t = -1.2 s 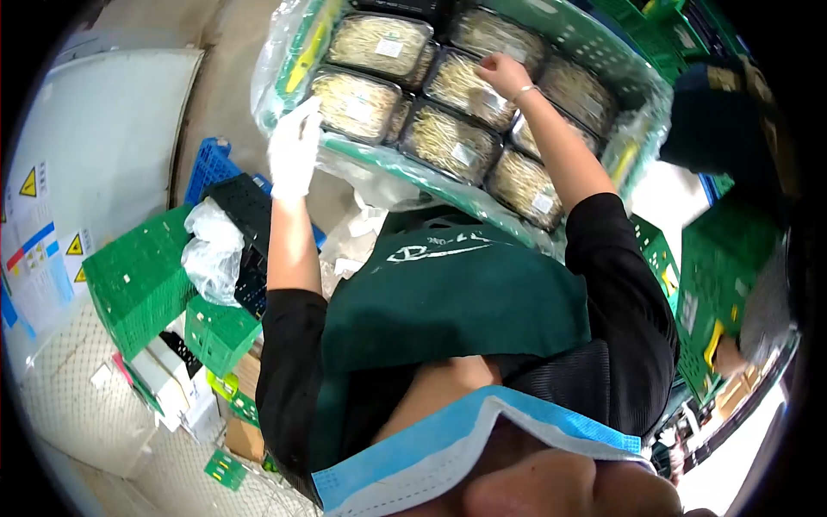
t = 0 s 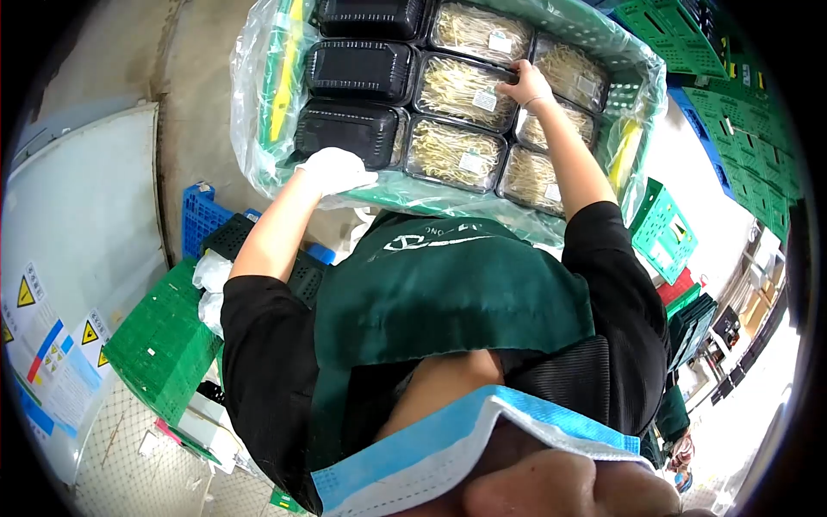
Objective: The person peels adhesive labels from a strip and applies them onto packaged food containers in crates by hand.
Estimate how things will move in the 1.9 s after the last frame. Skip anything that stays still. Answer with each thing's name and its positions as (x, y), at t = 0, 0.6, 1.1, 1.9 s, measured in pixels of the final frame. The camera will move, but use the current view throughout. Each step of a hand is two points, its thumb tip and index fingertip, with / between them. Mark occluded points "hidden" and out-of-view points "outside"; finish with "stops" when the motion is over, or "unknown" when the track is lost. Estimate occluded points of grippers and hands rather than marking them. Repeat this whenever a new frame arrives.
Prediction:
black tray of sprouts with clear lid: (454, 154) (461, 157) (471, 140) (468, 153)
black tray of sprouts with clear lid: (481, 32) (480, 33) (473, 17) (482, 46)
left hand: (371, 179)/(353, 180) (440, 141)/(438, 124) (455, 152)/(456, 148) (454, 165)/(472, 114)
right hand: (499, 86)/(513, 72) (507, 62)/(510, 50) (502, 45)/(500, 35) (547, 106)/(552, 83)

